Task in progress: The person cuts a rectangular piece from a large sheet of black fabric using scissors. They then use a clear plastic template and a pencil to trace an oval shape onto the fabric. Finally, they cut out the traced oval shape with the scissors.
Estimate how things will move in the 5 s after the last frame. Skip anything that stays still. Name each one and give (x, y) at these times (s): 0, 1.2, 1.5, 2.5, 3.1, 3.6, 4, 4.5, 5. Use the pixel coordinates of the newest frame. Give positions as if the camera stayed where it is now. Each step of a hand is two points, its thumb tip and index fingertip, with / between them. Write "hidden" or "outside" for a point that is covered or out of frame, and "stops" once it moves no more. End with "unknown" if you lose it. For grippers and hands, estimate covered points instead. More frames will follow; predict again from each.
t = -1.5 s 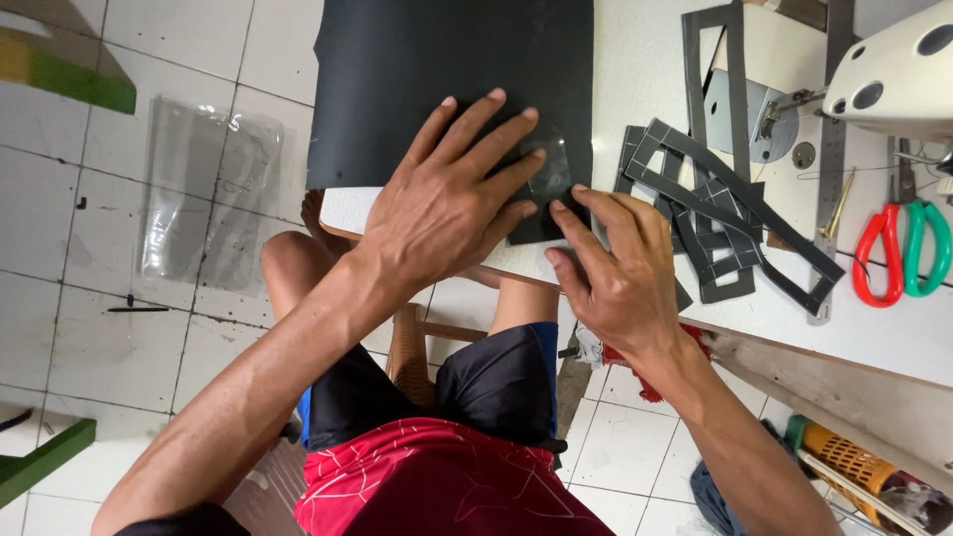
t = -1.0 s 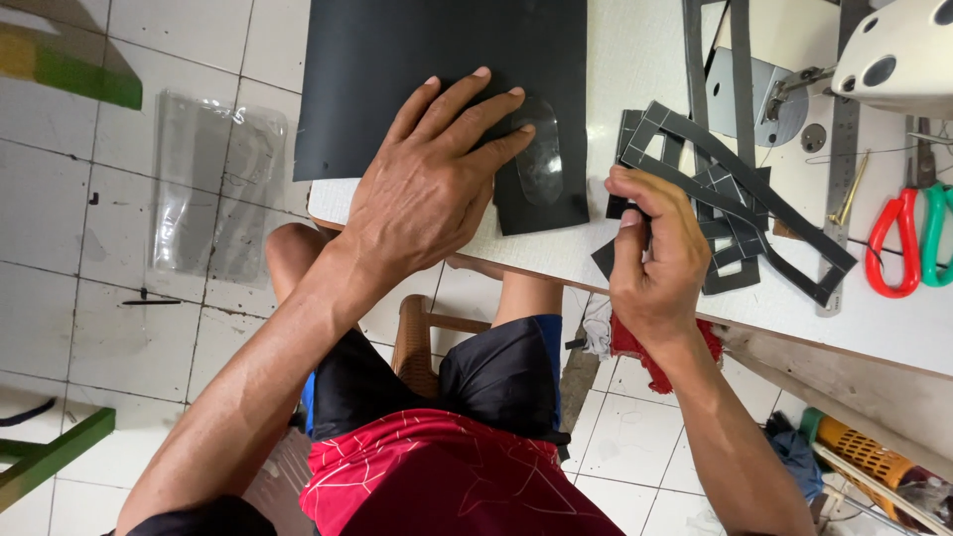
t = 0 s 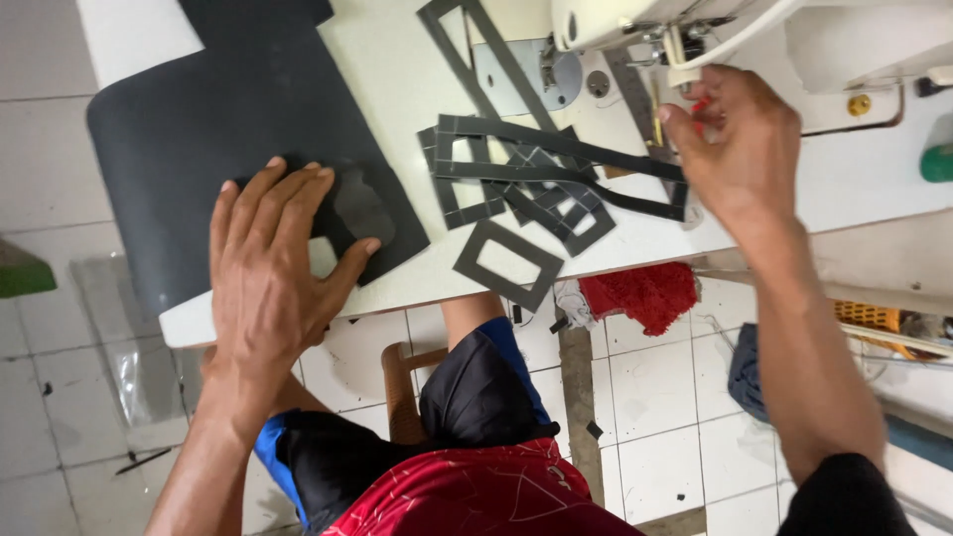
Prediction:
large black fabric sheet: (238, 127) (196, 164) stops
thin gold marking pencil: (657, 119) (690, 86) (706, 36) (697, 225) (610, 222) (390, 151) (328, 143) (326, 147) (337, 143)
left hand: (372, 239)/(325, 177) (349, 213)/(332, 150) (357, 218)/(347, 166) (357, 216)/(353, 207) (364, 224)/(347, 198) (359, 221)/(346, 197) (355, 220)/(349, 202) (344, 217)/(344, 206) (342, 213)/(344, 201)
right hand: (667, 106)/(695, 75) (707, 104)/(694, 69) (732, 103)/(715, 81) (715, 219)/(690, 208) (603, 226)/(591, 212) (388, 152)/(389, 143) (324, 146)/(319, 131) (321, 152)/(317, 145) (334, 143)/(332, 133)

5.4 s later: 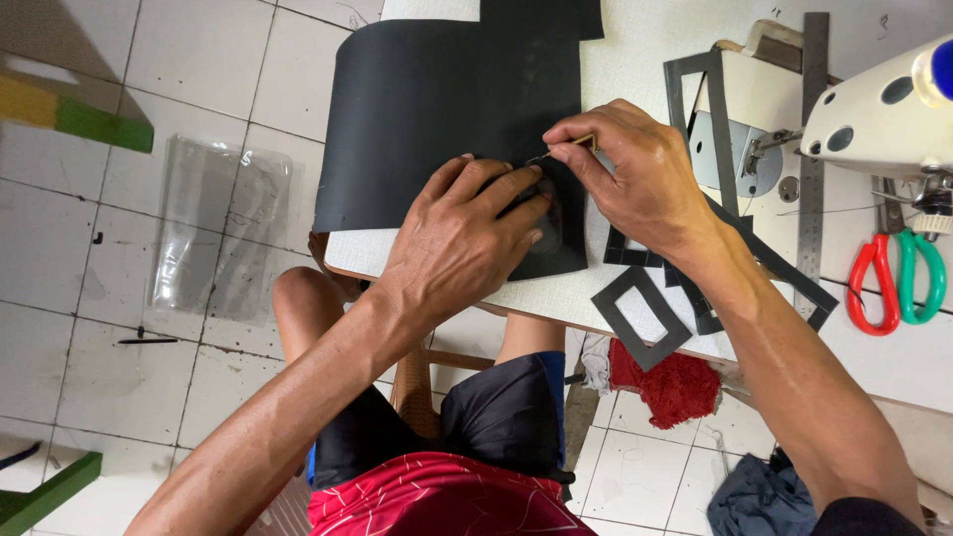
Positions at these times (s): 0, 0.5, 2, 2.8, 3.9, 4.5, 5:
clear oval plastic template: (545, 216) (546, 217) (546, 185) (548, 196) (549, 201) stops
thin gold marking pencil: (563, 147) (578, 156) (581, 200) (593, 233) (582, 252) (586, 251) (566, 262)
left hand: (538, 222)/(545, 201) (539, 221)/(547, 198) (547, 240)/(542, 213) (543, 236)/(527, 220) (546, 226)/(532, 220) (540, 220)/(529, 218) (540, 222)/(537, 206)
right hand: (555, 147)/(552, 138) (564, 158)/(562, 149) (571, 203)/(569, 196) (571, 237)/(568, 231) (556, 259)/(559, 251) (569, 253)/(573, 247) (542, 265)/(545, 256)

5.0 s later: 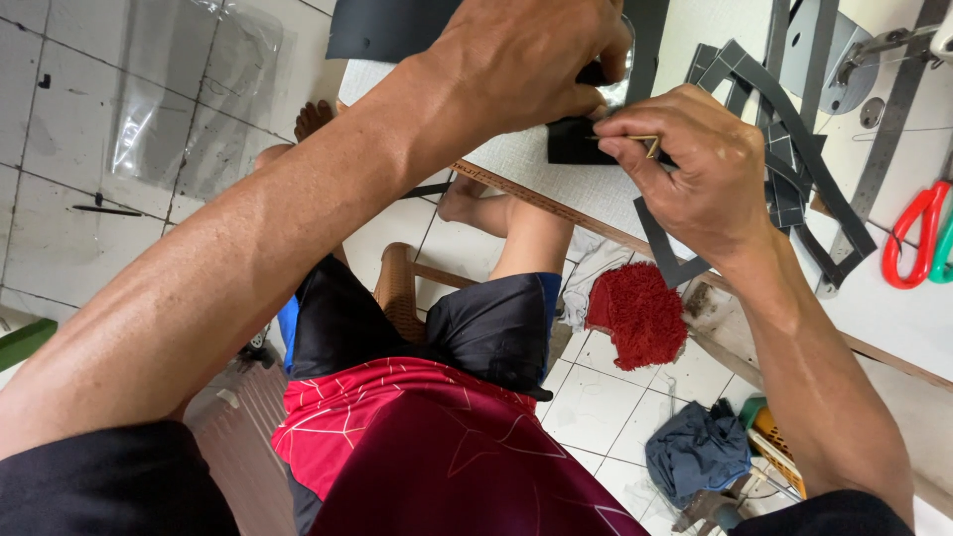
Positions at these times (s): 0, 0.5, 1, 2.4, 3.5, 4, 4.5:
clear oval plastic template: (621, 71) (623, 73) (603, 34) (598, 69) stops
thin gold marking pencil: (628, 138) (626, 137) (710, 0) (634, 2) (619, 45) (630, 8) outside
left hand: (594, 98)/(596, 77) (599, 105)/(597, 79) (610, 118)/(617, 111) (644, 109)/(624, 68) (649, 107)/(630, 67) (651, 109)/(625, 69) (643, 108)/(628, 70)
right hand: (599, 138)/(603, 129) (600, 137)/(604, 131) outside outside (605, 42)/(602, 40) outside/(612, 4) outside

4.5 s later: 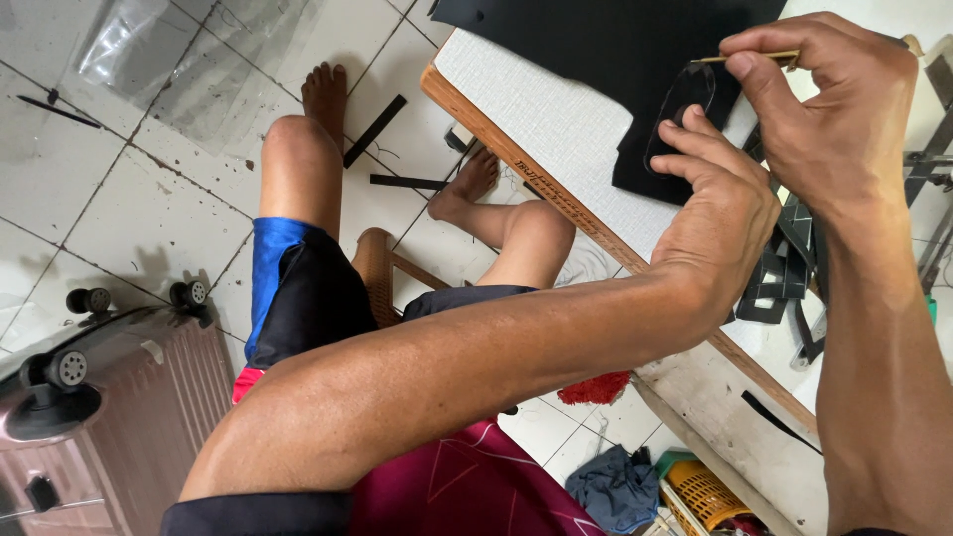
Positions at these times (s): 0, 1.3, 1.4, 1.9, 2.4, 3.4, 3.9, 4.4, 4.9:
thin gold marking pencil: (744, 57) (722, 81) (715, 84) (713, 88) (785, 29) (762, 31) (789, 46) (714, 90) (704, 108)
left hand: (716, 159)/(709, 120) (695, 161)/(703, 123) (698, 164)/(705, 122) (686, 164)/(704, 123) (691, 169)/(709, 128) (744, 193)/(745, 127) (750, 187)/(756, 131) (744, 198)/(746, 125) (735, 209)/(738, 138)
right hand: (734, 47)/(728, 48) (707, 63)/(704, 72) (702, 69)/(698, 77) (697, 73)/(693, 80) (790, 7)/(766, 14) (695, 77)/outside (798, 34)/(762, 29) (699, 84)/(712, 82) (691, 100)/(701, 97)

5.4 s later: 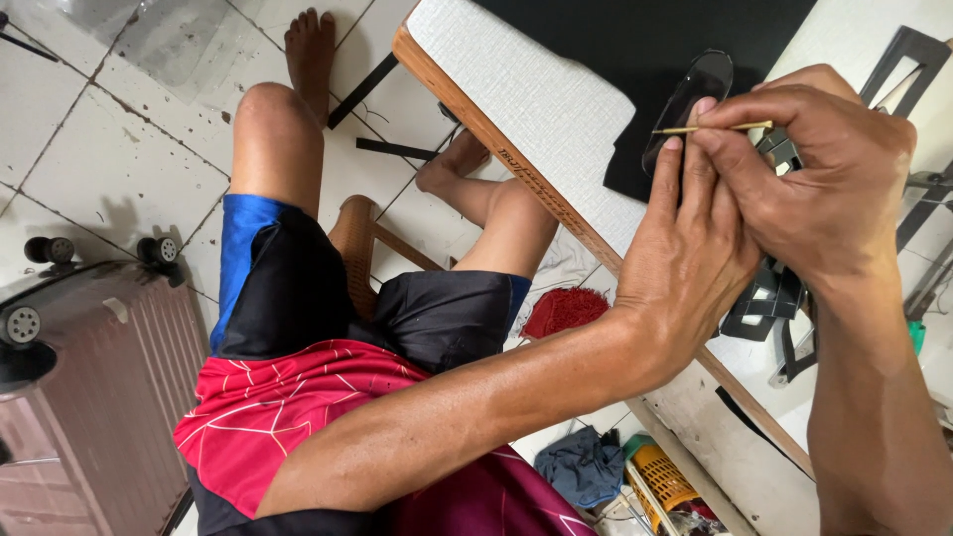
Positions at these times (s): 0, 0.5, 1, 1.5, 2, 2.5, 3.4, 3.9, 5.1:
large black fabric sheet: (640, 33) (640, 33) (640, 33) (640, 33) (640, 33) (640, 33) (640, 33) (640, 33) outside
clear oval plastic template: (686, 107) (682, 109) (681, 110) (680, 113) (679, 111) (678, 113) (702, 145) (757, 167) (749, 191)
thin gold marking pencil: (713, 128) (730, 99) (750, 70) (752, 74) (752, 68) (766, 60) (886, 178) (859, 298) (856, 288)
pile of black cut-out strips: (774, 290) (774, 290) (774, 290) (774, 290) (774, 290) (774, 290) (774, 290) (867, 282) (792, 251)
left hand: (737, 231)/(748, 153) (741, 216)/(757, 137) (750, 208)/(767, 134) (753, 208)/(771, 137) (751, 211)/(768, 143) (749, 210)/(767, 151) (743, 267)/(774, 214) (746, 320)/(778, 286) (630, 162)/(664, 108)
right hand: (698, 120)/(715, 115) (719, 91)/(731, 91) (741, 62)/(754, 63) (744, 63)/(754, 66) (754, 53)/(759, 61) (766, 45)/(774, 52) (910, 189)/(892, 177) (853, 328)/(853, 311) (800, 312)/(822, 292)

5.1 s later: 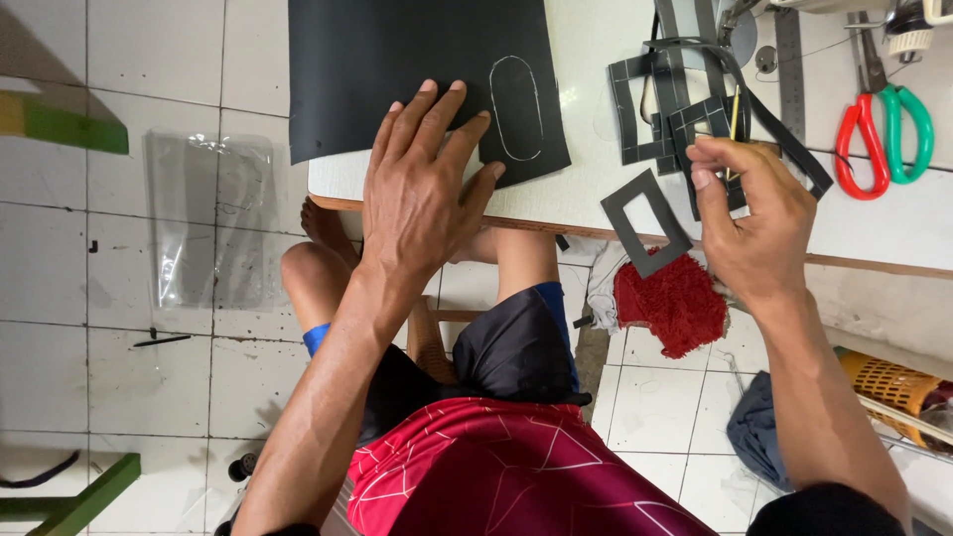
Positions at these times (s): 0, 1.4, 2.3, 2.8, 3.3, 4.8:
large black fabric sheet: (417, 52) (442, 103) (433, 155) (413, 171) (398, 196) (414, 179)
thin gold marking pencil: (734, 119) (765, 130) stops
red and green scissors: (879, 119) (879, 119) hidden hidden (679, 345) (654, 301)
left hand: (492, 163)/(482, 119) (474, 274)/(468, 244) (489, 275)/(475, 234) (441, 285)/(423, 234) (422, 304)/(403, 234) (453, 290)/(416, 218)
right hand: (701, 168)/(701, 143) (815, 151)/(820, 131) unknown

